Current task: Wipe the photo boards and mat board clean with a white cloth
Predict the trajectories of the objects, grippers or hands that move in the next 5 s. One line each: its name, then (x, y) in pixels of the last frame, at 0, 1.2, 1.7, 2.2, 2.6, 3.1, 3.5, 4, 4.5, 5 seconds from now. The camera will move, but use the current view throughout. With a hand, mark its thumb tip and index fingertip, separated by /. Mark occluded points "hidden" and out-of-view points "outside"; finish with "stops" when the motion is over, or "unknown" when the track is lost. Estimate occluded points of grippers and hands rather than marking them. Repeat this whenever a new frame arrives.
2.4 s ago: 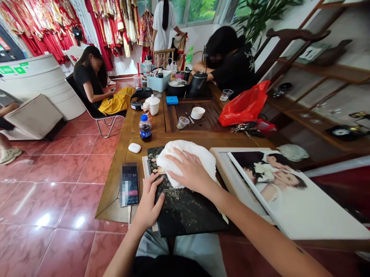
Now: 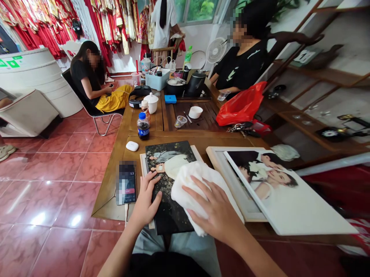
white cloth: (202, 194) (183, 157) (178, 156) (193, 184) (204, 211) (199, 214) (211, 208) (207, 196) (193, 190) (195, 188)
right hand: (190, 207)/(182, 187) (167, 160)/(165, 147) (162, 162)/(160, 149) (178, 198)/(170, 179) (190, 228)/(177, 206) (182, 231)/(171, 210) (191, 216)/(183, 197) (187, 198)/(184, 182) (175, 197)/(170, 180) (174, 194)/(172, 177)

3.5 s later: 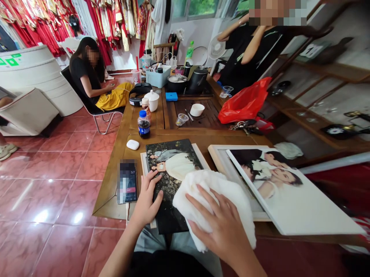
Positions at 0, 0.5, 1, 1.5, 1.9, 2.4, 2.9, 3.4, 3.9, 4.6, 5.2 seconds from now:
white cloth: (213, 208) (209, 195) (195, 190) (197, 187) (202, 181) (197, 182) (200, 201) (211, 201) (218, 201) (259, 180) (270, 180)
left hand: (161, 191)/(163, 177) (161, 190)/(163, 177) (162, 191)/(163, 177) (161, 191)/(163, 177) (161, 190)/(163, 177) (161, 190)/(162, 177) (161, 191)/(162, 177) (159, 190)/(163, 176) (156, 185)/(153, 171) (162, 160)/(160, 152) (168, 145)/(165, 145)
right hand: (192, 215)/(185, 196) (188, 197)/(185, 181) (176, 196)/(171, 179) (176, 193)/(173, 176) (181, 181)/(181, 166) (176, 184)/(175, 168) (177, 209)/(171, 189) (184, 207)/(180, 187) (199, 208)/(191, 194) (246, 173)/(243, 164) (214, 230)/(204, 236)

